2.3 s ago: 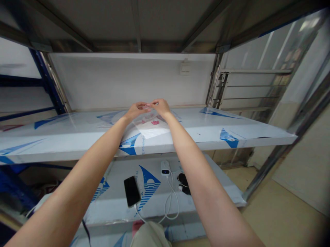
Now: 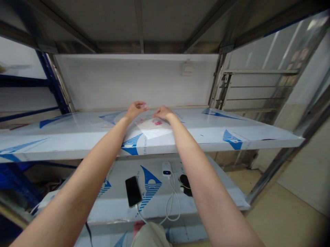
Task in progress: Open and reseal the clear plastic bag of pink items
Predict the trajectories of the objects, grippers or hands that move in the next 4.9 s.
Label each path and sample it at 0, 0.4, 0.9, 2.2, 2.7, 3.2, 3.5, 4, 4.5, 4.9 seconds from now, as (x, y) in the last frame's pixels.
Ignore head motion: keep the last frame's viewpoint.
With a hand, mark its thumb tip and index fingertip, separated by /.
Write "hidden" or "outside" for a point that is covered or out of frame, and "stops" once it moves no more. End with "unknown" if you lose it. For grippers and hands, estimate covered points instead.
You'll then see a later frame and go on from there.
clear zip bag of pink items: (142, 114) (147, 115) (148, 114) (149, 113) (150, 114) (150, 114) (154, 111) (158, 114) (156, 115) hidden
clear zip bag: hidden hidden hidden hidden hidden hidden (111, 122) (111, 123) (120, 118) (149, 114)
left hand: (150, 109)/(146, 105) (154, 110)/(151, 106) (153, 110)/(150, 105) (143, 104)/(143, 106) (147, 104)/(145, 107) (148, 105)/(147, 107) (142, 105)/(142, 103) (127, 120)/(123, 118) (136, 111)/(137, 110) (149, 107)/(149, 103)
right hand: (153, 116)/(155, 116) (152, 106)/(152, 105) (148, 103)/(151, 111) (153, 103)/(154, 99) (150, 103)/(154, 98) (150, 105)/(150, 106) (158, 103)/(157, 104) (157, 107)/(159, 112) (159, 105)/(158, 102) (153, 109)/(153, 108)

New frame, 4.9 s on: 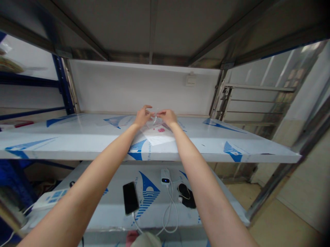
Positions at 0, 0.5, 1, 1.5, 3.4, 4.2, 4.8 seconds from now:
clear zip bag: (153, 121) (158, 117) (154, 119) (154, 121) (153, 118) (147, 117) (154, 118)
left hand: (154, 114)/(153, 109) (156, 116)/(155, 119) (153, 115)/(150, 120) (154, 117)/(151, 122) (156, 120)/(155, 111) (152, 114)/(147, 108) (158, 117)/(154, 110)
right hand: (157, 115)/(157, 115) (164, 112)/(163, 111) (157, 111)/(157, 111) (155, 116)/(153, 118) (156, 115)/(155, 115) (157, 122)/(156, 122) (159, 107)/(157, 108)

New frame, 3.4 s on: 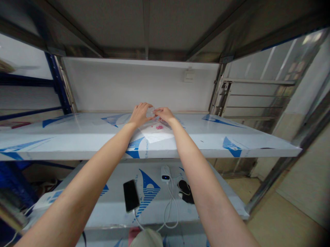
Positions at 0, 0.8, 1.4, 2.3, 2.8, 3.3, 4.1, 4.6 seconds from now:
left hand: (154, 118)/(153, 108) (150, 111)/(145, 105) (156, 114)/(151, 108) (155, 114)/(150, 107) (155, 116)/(151, 109) (158, 115)/(154, 107) (155, 112)/(150, 106) (155, 114)/(151, 108)
right hand: (154, 112)/(153, 113) (155, 119)/(155, 120) (157, 104)/(155, 105) (158, 129)/(158, 127) (156, 129)/(155, 127) (161, 109)/(161, 109) unknown

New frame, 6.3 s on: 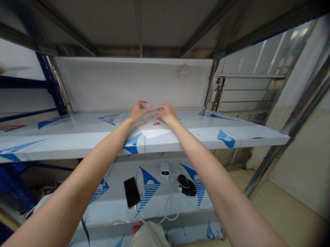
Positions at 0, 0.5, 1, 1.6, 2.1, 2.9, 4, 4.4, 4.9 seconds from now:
right hand: (155, 112)/(155, 112) (159, 105)/(157, 105) (155, 125)/(154, 123) (158, 106)/(156, 106) (157, 116)/(156, 116) (157, 106)/(157, 107) (157, 117)/(156, 118) (156, 107)/(154, 108) (155, 115)/(155, 114)

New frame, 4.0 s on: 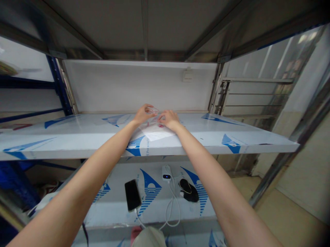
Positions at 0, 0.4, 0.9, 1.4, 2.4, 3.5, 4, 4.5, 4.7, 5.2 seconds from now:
clear zip bag: (153, 116) (153, 117) (152, 115) (154, 113) (156, 117) (158, 117) (159, 119) (161, 111) (170, 117) (167, 118)
left hand: (157, 115)/(153, 108) (159, 117)/(155, 109) (156, 114)/(151, 106) (158, 116)/(156, 102) (153, 108)/(152, 110) (156, 109)/(156, 112) (157, 113)/(156, 115) (151, 108)/(151, 106) (140, 118)/(136, 112) (133, 122)/(132, 122)
right hand: (160, 120)/(159, 120) (159, 109)/(157, 111) (158, 118)/(159, 117) (154, 113)/(154, 114) (160, 108)/(160, 109) (159, 109)/(158, 110) (159, 112)/(159, 114) (165, 109)/(163, 111) (174, 112)/(171, 111) (169, 119)/(173, 110)

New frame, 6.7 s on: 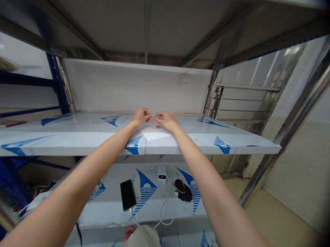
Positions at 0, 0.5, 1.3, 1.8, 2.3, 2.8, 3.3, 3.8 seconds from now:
clear zip bag: (151, 121) (152, 122) (155, 119) stops
left hand: (153, 116)/(148, 117) (155, 117)/(151, 118) (154, 118)/(154, 111) (156, 123)/(159, 110) (158, 123)/(159, 110) (158, 122)/(158, 106) (158, 122)/(160, 109) (155, 120)/(159, 105)
right hand: (154, 119)/(155, 118) (153, 119)/(153, 120) (161, 116)/(160, 117) (159, 117)/(157, 118) (156, 116)/(157, 116) (157, 118)/(156, 118) (154, 116)/(156, 118) (153, 115)/(153, 118)

